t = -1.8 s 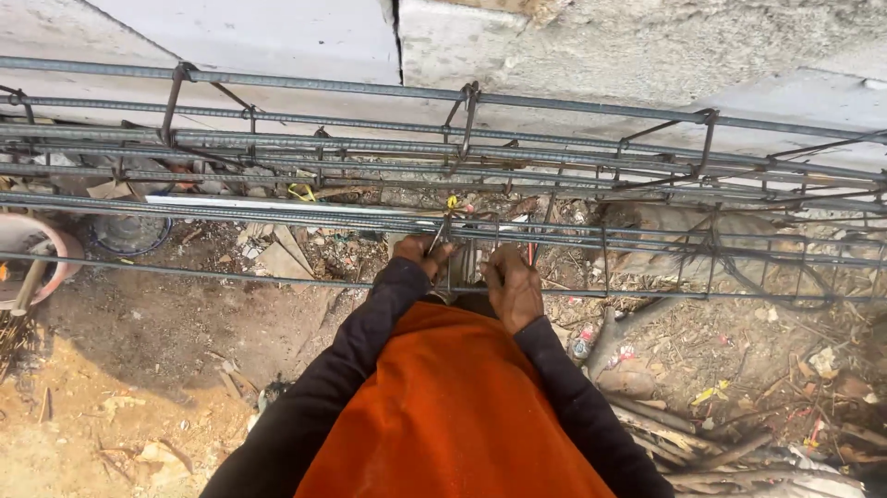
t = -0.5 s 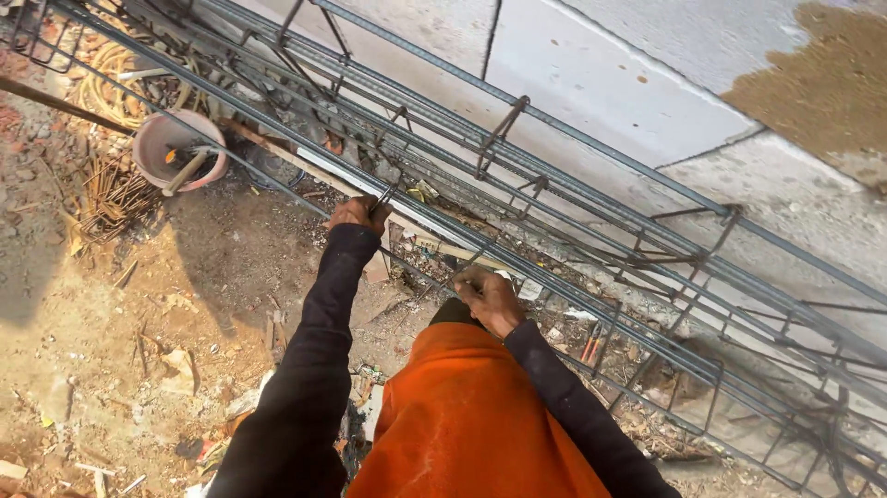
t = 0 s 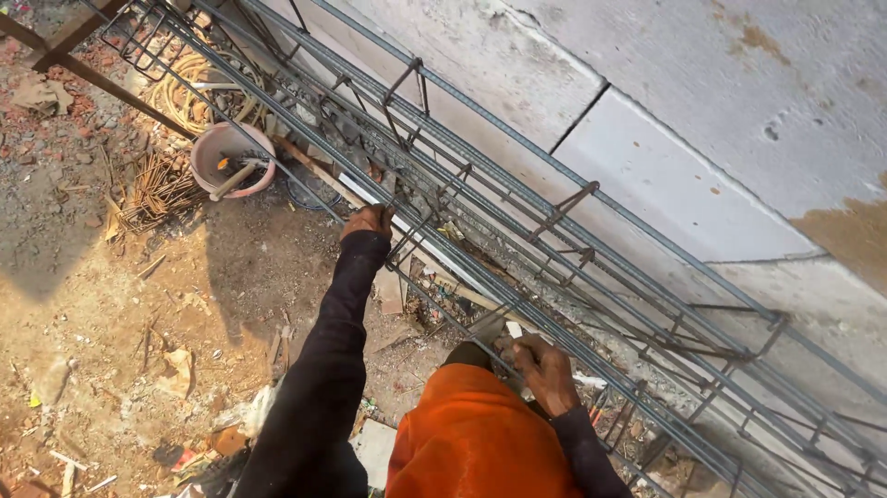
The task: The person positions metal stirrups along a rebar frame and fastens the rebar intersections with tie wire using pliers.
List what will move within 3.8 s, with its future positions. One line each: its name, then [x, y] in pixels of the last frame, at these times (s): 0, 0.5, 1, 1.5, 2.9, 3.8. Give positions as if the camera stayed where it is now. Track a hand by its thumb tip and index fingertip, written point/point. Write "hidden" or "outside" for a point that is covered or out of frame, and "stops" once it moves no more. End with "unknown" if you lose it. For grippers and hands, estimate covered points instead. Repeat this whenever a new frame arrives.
rectangular metal stirrup: [384, 217] [306, 158] [291, 183] hidden hidden hidden
bunch of metal stirrups: [147, 40] [147, 40] [147, 40] hidden outside outside
left hand: [392, 208]/[384, 216] [322, 160]/[311, 151] [333, 364]/[330, 357] [186, 272]/[191, 268] [137, 25]/[132, 5] [134, 16]/[138, 8]
right hand: [516, 348]/[511, 348] [541, 367]/[538, 366] [498, 359]/[501, 359] [318, 265]/[330, 270] [306, 275]/[306, 287] [287, 286]/[284, 297]

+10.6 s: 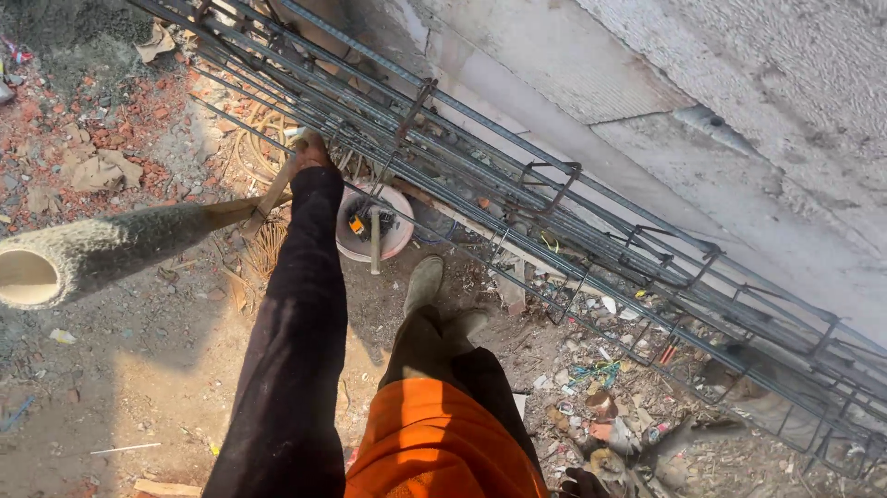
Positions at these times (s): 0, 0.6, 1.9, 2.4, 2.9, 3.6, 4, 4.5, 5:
bunch of metal stirrups: [310, 138] [484, 244] [571, 286] [668, 350] [754, 385] [752, 388] [793, 408] hidden hidden
left hand: [325, 163]/[317, 143] [496, 258]/[481, 248] [575, 298]/[570, 287] [667, 359]/[662, 348] [756, 398]/[744, 388] [761, 393]/[746, 388] [801, 414]/[789, 410] [872, 493]/[871, 490] outside

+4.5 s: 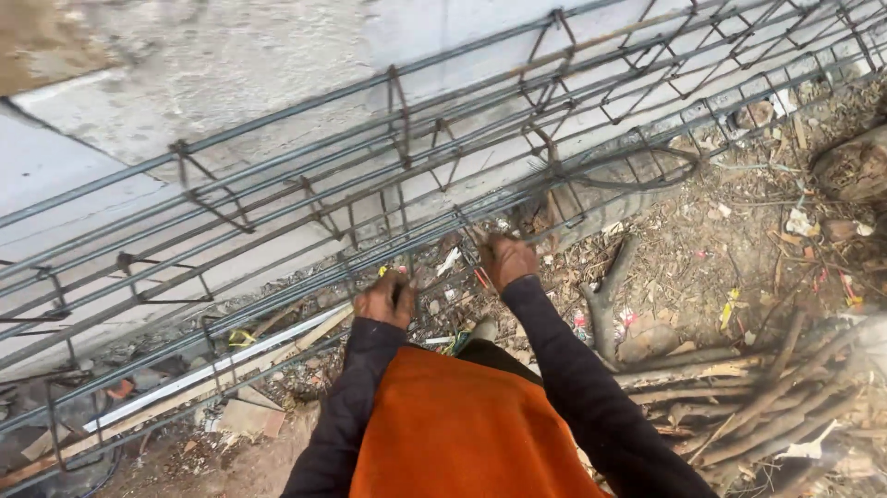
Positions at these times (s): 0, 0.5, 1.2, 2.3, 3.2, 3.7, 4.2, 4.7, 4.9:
left hand: [406, 291]/[405, 288] [484, 278]/[478, 275] [662, 200]/[663, 147] [637, 180]/[637, 147] [625, 298]/[623, 298] [553, 289]/[551, 286] [559, 259]/[555, 255] [474, 248]/[468, 248] [452, 276]/[447, 275]
right hand: [482, 247]/[490, 253] [671, 201]/[666, 204] [701, 172]/[696, 173] [821, 192]/[816, 200] [641, 292]/[620, 285] [627, 298]/[620, 298] [614, 301]/[605, 302] [592, 287]/[585, 287] [587, 291]/[579, 292]

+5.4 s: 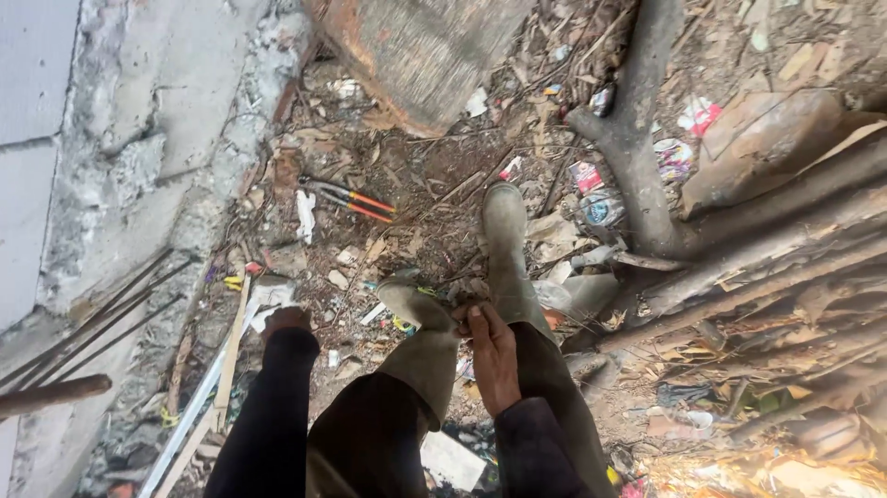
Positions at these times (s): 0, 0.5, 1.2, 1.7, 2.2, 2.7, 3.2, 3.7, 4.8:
orange-handled pliers: [348, 198] [348, 198] [344, 200] [340, 290] outside outside outside outside outside
left hand: [311, 316]/[301, 314] [369, 232]/[357, 214] [385, 202]/[369, 197] [353, 304]/[355, 298] unknown
right hand: [476, 307]/[458, 317] [488, 311]/[462, 322] [500, 306]/[476, 314] [499, 380]/[475, 380] unknown

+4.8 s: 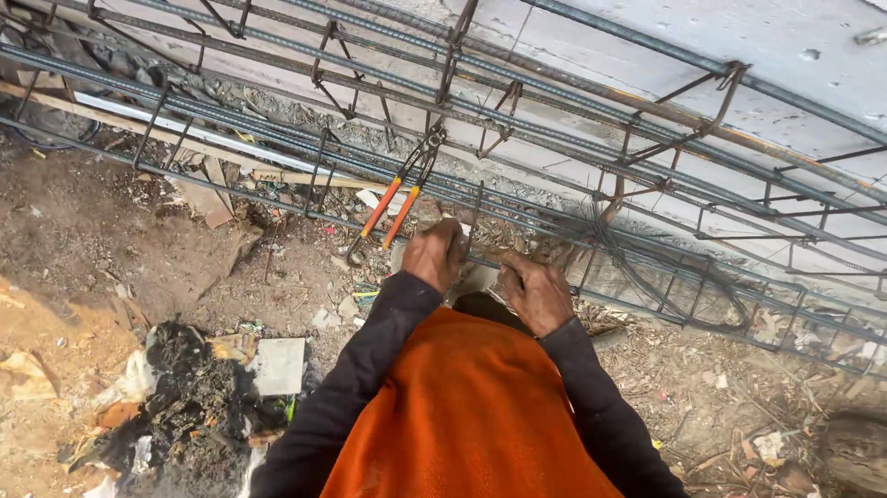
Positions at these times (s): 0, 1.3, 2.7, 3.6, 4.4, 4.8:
strand of tie wire: hidden hidden hidden [482, 280] [494, 290] [508, 304]
left hand: [456, 240]/[454, 236] [456, 281]/[458, 267] [454, 259]/[469, 236] [452, 261]/[478, 240] [456, 263]/[478, 249] [459, 262]/[475, 250]
right hand: [506, 269]/[500, 254] [478, 270]/[472, 259] [488, 265]/[489, 260] [484, 332]/[493, 329] outside [601, 329]/[596, 318]

